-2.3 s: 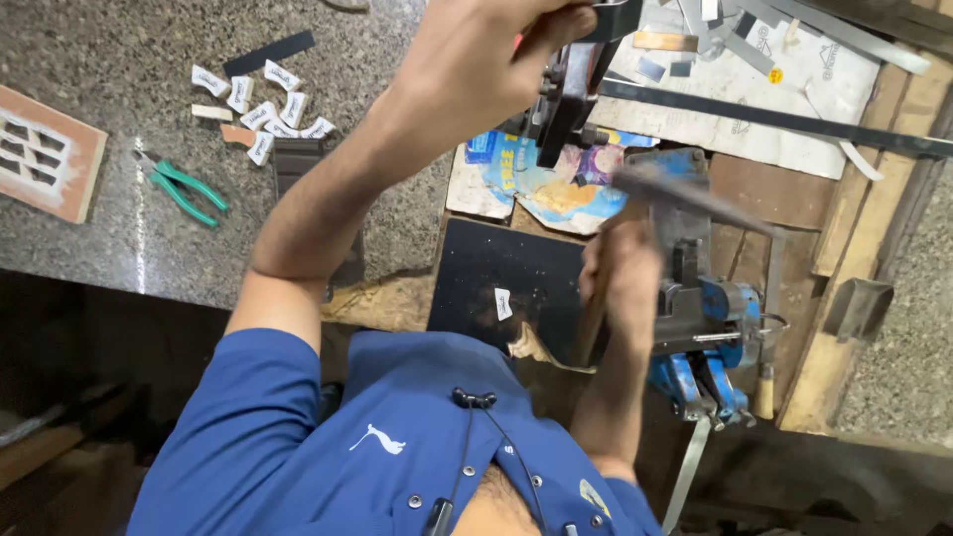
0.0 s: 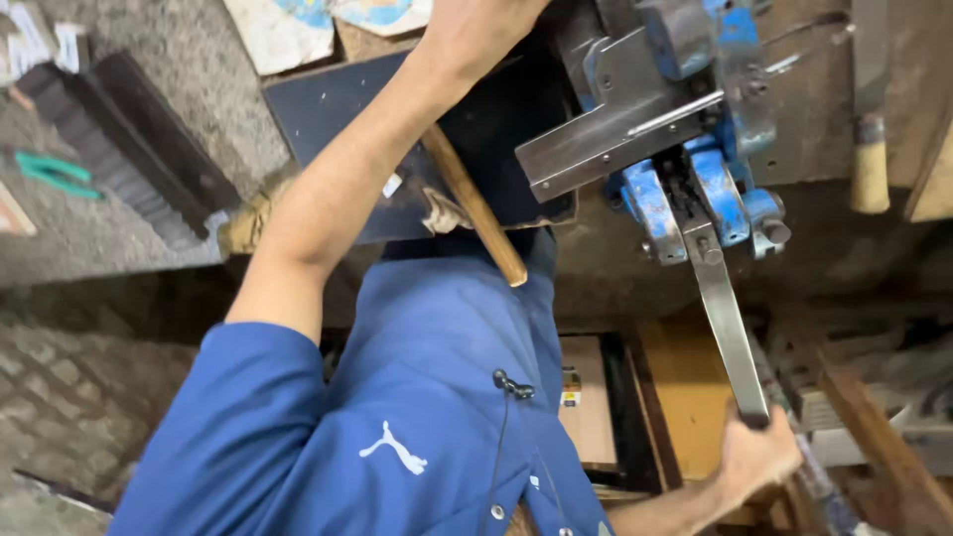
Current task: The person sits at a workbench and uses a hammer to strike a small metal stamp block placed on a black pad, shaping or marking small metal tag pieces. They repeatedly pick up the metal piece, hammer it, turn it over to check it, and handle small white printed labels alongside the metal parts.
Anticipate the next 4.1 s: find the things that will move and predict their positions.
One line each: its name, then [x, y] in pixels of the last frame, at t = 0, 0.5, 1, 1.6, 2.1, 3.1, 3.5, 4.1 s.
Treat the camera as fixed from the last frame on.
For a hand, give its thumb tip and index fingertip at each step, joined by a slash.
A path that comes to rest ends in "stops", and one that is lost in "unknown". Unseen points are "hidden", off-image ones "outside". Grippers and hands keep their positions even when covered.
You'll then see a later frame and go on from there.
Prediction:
bent dark metal piece: hidden hidden outside [266, 181] [196, 226] [207, 222] [232, 207] [243, 195]
small white labelled block: [392, 185] [392, 185] [392, 185] [306, 218] [148, 281] [143, 290] [169, 276] [192, 254]
steel lever of blue cutter: [725, 320] [738, 321] [723, 294] [648, 346] stops
right hand: [748, 398]/[757, 400] [761, 392]/[769, 398] [711, 336]/[745, 336] [386, 153]/[381, 134] [212, 271]/[171, 259] [217, 268]/[142, 269] [236, 256]/[174, 251] [257, 239]/[196, 223]

